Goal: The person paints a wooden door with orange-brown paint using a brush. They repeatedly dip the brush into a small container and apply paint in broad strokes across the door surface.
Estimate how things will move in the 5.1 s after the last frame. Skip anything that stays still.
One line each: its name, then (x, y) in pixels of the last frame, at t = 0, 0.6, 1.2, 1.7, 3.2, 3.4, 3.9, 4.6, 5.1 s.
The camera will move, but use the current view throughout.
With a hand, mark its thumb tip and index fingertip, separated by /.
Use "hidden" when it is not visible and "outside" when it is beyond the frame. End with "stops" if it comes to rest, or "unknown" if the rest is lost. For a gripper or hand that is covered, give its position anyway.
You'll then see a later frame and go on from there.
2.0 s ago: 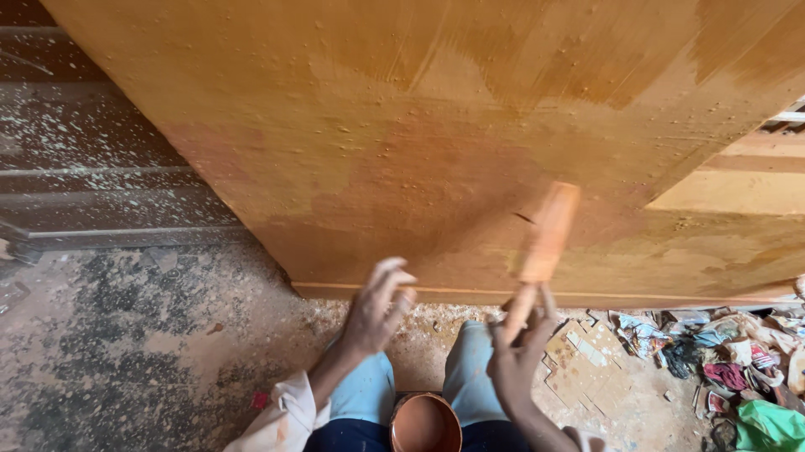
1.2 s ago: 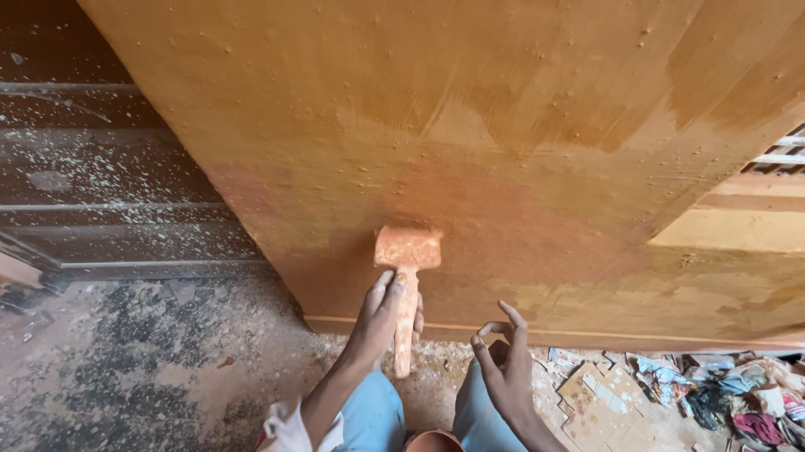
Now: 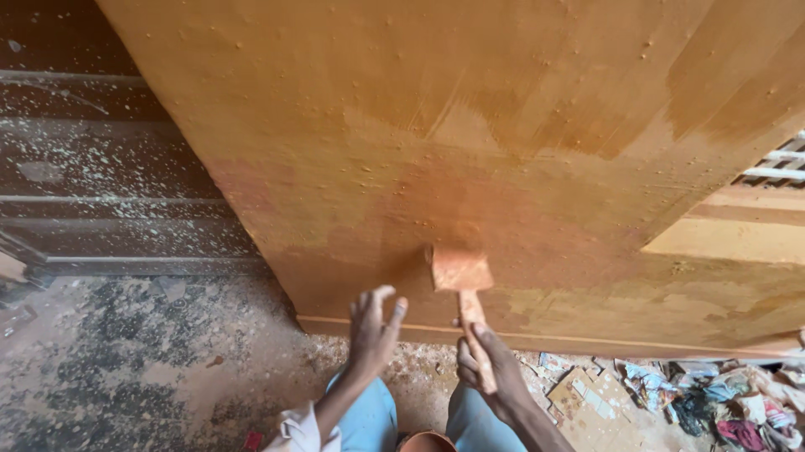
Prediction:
wide paintbrush with wooden handle: (467, 294) (427, 331) (571, 324) (431, 303) outside outside outside (449, 451) outside
left hand: (402, 303)/(390, 292) (371, 283)/(345, 257) (362, 280)/(339, 255) (359, 282)/(330, 254) (331, 292)/(322, 283) (336, 289)/(340, 278) (367, 300)/(378, 299) stops
right hand: (481, 330)/(456, 330) (439, 351)/(420, 358) (546, 370)/(571, 349) (447, 353)/(454, 319) outside outside outside outside outside

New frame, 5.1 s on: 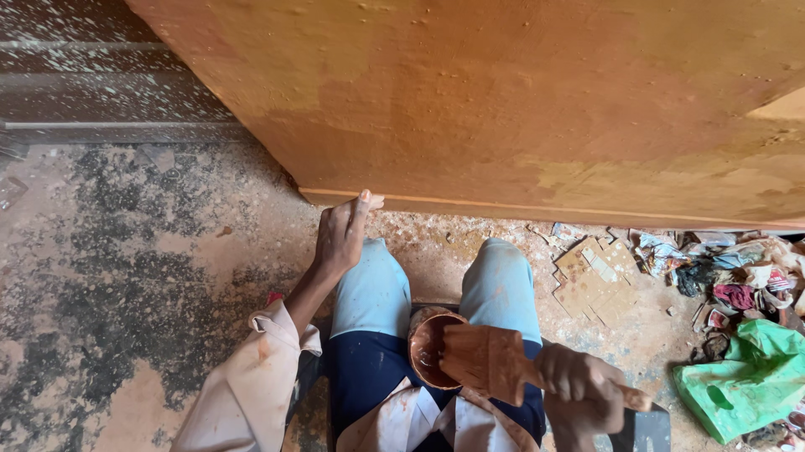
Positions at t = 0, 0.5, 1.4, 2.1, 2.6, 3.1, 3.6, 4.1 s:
wide paintbrush with wooden handle: (513, 368) (519, 384) (486, 378) (512, 365) (497, 356) (484, 358) (519, 241) (450, 220)
left hand: (361, 195)/(375, 199) (375, 202)/(383, 206) (397, 227)/(398, 217) (386, 231)/(385, 220) (384, 229)/(381, 203) (381, 221)/(372, 193) (381, 183)/(352, 145) (384, 190)/(354, 149)
right hand: (602, 379)/(583, 402) (588, 380)/(597, 401) (561, 334)/(558, 355) (598, 390)/(582, 370) (523, 382)/(524, 353) (526, 361)/(530, 343) (523, 283)/(521, 272) (443, 244)/(445, 242)

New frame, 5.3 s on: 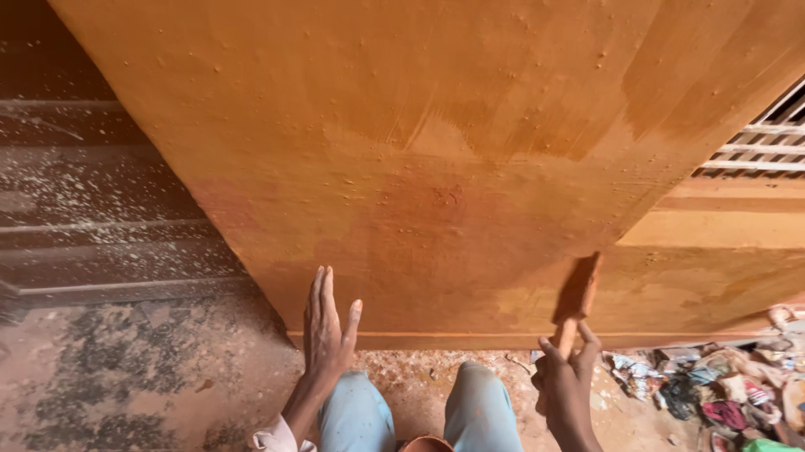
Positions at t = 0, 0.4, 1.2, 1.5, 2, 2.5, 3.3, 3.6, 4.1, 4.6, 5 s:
wide paintbrush with wooden handle: (575, 314) (422, 311) (447, 303) (517, 295) (449, 270) (455, 274) (474, 287) (448, 316) (512, 304) (545, 331) (467, 302)
left hand: (357, 303)/(327, 270) (358, 307)/(328, 271) (360, 305)/(330, 270) (350, 298)/(316, 261) (336, 292)/(302, 256) (384, 311)/(359, 270) (381, 315)/(357, 275) (374, 314)/(347, 277) (364, 309)/(338, 275) (389, 317)/(365, 280) (340, 291)/(305, 257)
right hand: (542, 339)/(572, 314) (441, 361)/(440, 312) (455, 356)/(462, 309) (480, 326)/(509, 295) (435, 331)/(449, 287) (452, 338)/(465, 287) (465, 340)/(481, 294) (463, 367)/(461, 334) (499, 352)/(496, 334) (522, 344)/(522, 339) (487, 355)/(466, 331)

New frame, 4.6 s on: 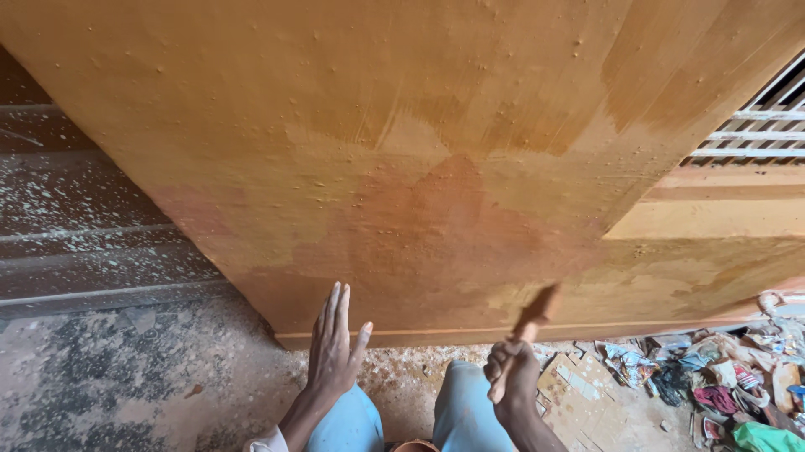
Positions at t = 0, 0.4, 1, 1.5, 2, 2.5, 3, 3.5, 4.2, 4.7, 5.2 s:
wide paintbrush with wooden handle: (527, 329) (444, 305) (509, 294) (493, 299) (425, 324) (403, 264) (372, 290) (488, 293) (504, 288) (444, 301) (528, 279)
left hand: (366, 323)/(340, 285) (312, 299)/(273, 266) (354, 315)/(318, 275) (357, 304)/(318, 268) (353, 306)/(333, 269) (330, 296)/(307, 260) (321, 294)/(291, 260) (324, 296)/(294, 264) (334, 300)/(304, 267) (333, 300)/(301, 267) (340, 299)/(311, 265)
right hand: (504, 343)/(504, 338) (465, 359)/(444, 334) (492, 330)/(492, 315) (472, 335)/(469, 328) (408, 348)/(416, 340) (379, 328)/(399, 288) (366, 324)/(368, 305) (468, 340)/(491, 306) (479, 337)/(494, 310) (453, 364)/(460, 308) (479, 329)/(517, 290)

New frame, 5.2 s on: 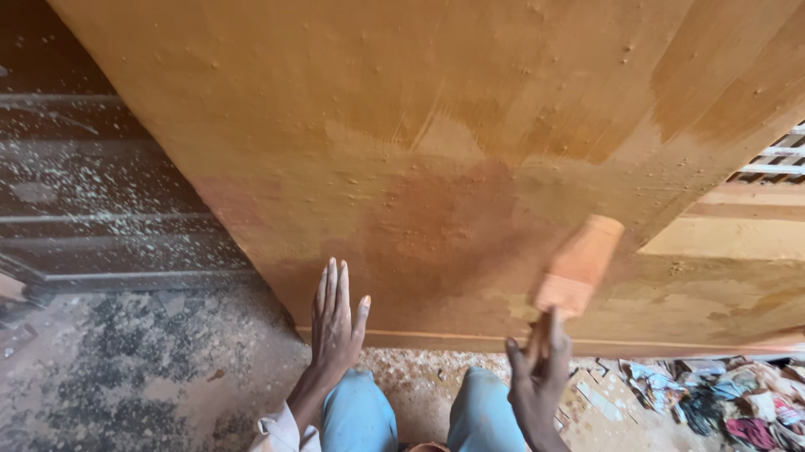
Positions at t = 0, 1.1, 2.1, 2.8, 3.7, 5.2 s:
wide paintbrush with wooden handle: (563, 295) (448, 277) (506, 298) (496, 304) (485, 294) (432, 312)
left hand: (367, 299)/(340, 263) (363, 294)/(335, 258) (349, 288)/(320, 257) (362, 298)/(335, 261) (374, 302)/(348, 263) (356, 294)/(328, 258)
right hand: (508, 343)/(551, 305) (433, 345)/(447, 293) (503, 343)/(510, 307) (488, 344)/(501, 312) (476, 344)/(486, 312) (443, 368)/(442, 341)

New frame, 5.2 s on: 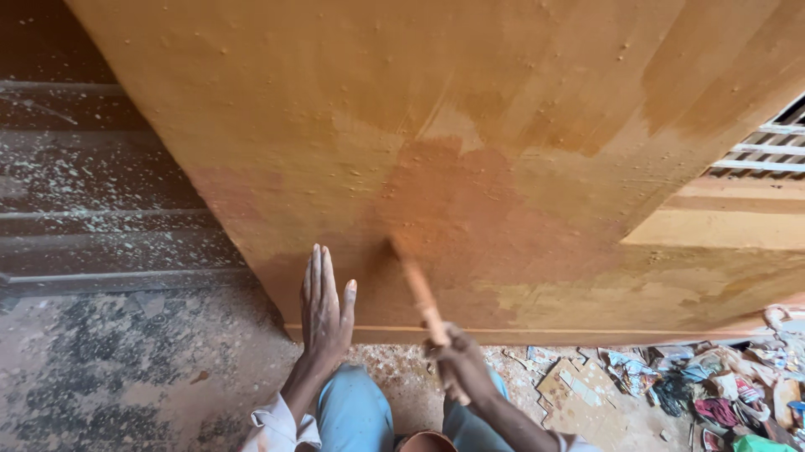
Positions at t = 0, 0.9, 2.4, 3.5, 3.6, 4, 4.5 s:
wide paintbrush with wooden handle: (424, 300) (541, 294) (478, 308) (438, 264) (420, 293) (413, 247) (437, 279)
left hand: (352, 283)/(322, 248) (357, 286)/(329, 251) (375, 297)/(350, 260) (385, 290)/(358, 253) (379, 290)/(353, 253) (362, 279)/(334, 244) (347, 274)/(312, 244)
right hand: (436, 353)/(434, 327) (523, 328)/(522, 315) (475, 327)/(478, 324) (434, 312)/(434, 296) (418, 320)/(415, 321) (416, 291)/(412, 271) (435, 319)/(449, 288)

